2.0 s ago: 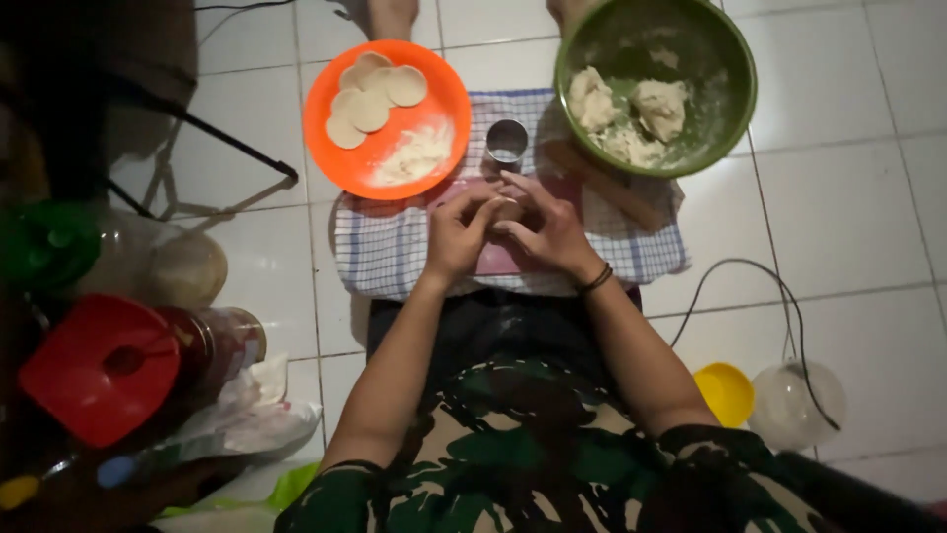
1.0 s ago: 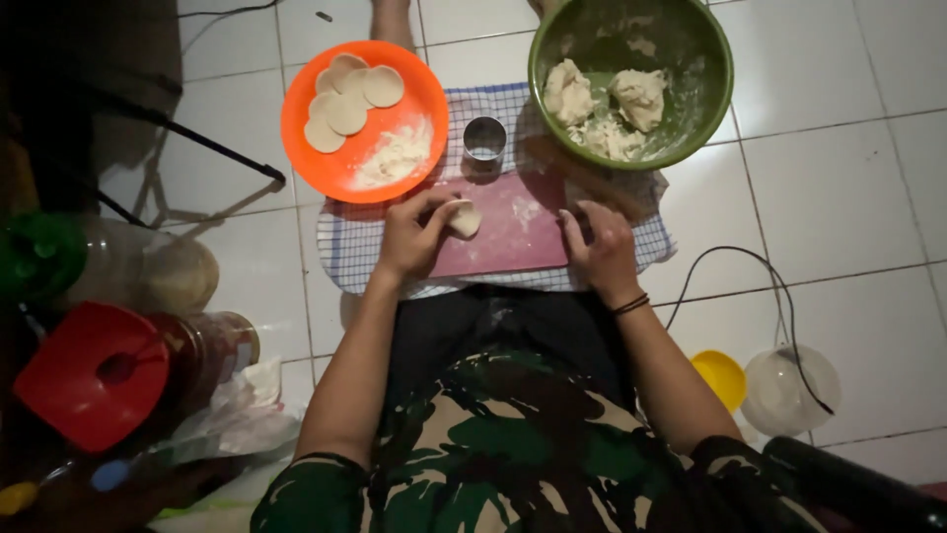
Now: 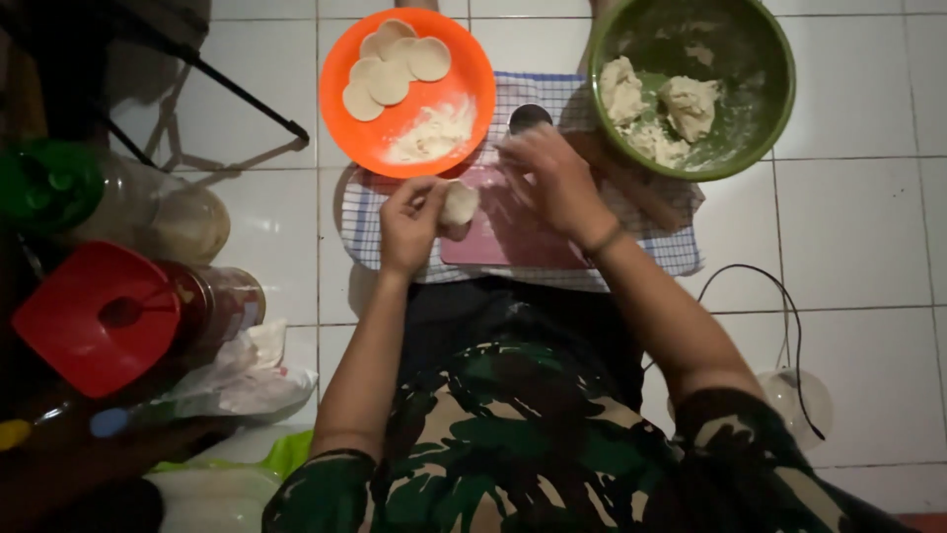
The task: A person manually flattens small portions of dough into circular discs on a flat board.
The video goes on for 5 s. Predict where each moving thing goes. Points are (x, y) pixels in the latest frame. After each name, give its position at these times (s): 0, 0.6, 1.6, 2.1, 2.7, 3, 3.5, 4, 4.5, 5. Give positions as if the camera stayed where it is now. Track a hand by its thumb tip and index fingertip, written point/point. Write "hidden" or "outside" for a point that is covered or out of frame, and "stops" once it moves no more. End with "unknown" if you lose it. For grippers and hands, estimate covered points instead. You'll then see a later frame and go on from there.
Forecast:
small flattened dough disc: (459, 203) (412, 204) (423, 207) (423, 205) (424, 206) (424, 211) (427, 210) (431, 210) (431, 213) (444, 220)
left hand: (451, 188)/(450, 183) (396, 196)/(398, 190) (408, 195)/(408, 191) (408, 188)/(410, 186) (411, 194)/(410, 190) (411, 199)/(410, 194) (414, 201)/(416, 193) (415, 198)/(415, 193) (422, 197)/(421, 192) (435, 204)/(436, 199)
right hand: (504, 169)/(501, 153) (431, 159)/(432, 156) (521, 189)/(510, 186) (530, 214)/(519, 208) (535, 192)/(531, 195) (451, 148)/(447, 144) (441, 141)/(437, 143) (462, 154)/(451, 131) (504, 274)/(505, 207) (494, 269)/(496, 203)

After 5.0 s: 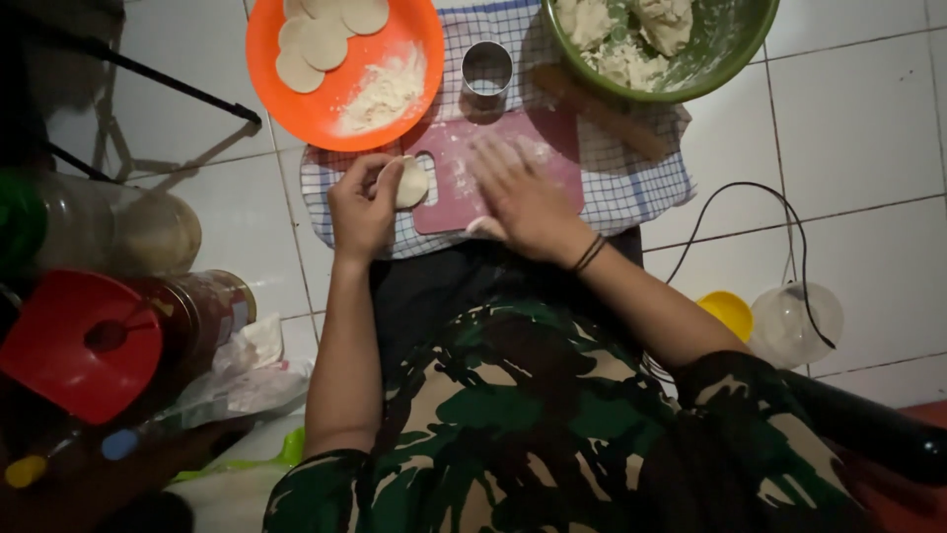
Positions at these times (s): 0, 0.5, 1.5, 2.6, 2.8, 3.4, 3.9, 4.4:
small flattened dough disc: (408, 182) (407, 180) (500, 163) stops
left hand: (397, 165)/(397, 160) (395, 162)/(395, 158) (492, 169)/(478, 131) (346, 147)/(332, 127) (346, 148)/(333, 127) (354, 149)/(342, 132) stops
right hand: (472, 227)/(464, 155) (479, 216)/(476, 147) (512, 162)/(509, 157) (391, 103)/(401, 100) (392, 96)/(405, 98) (487, 121)/(505, 120) (516, 150)/(517, 146) (449, 102)/(459, 97)

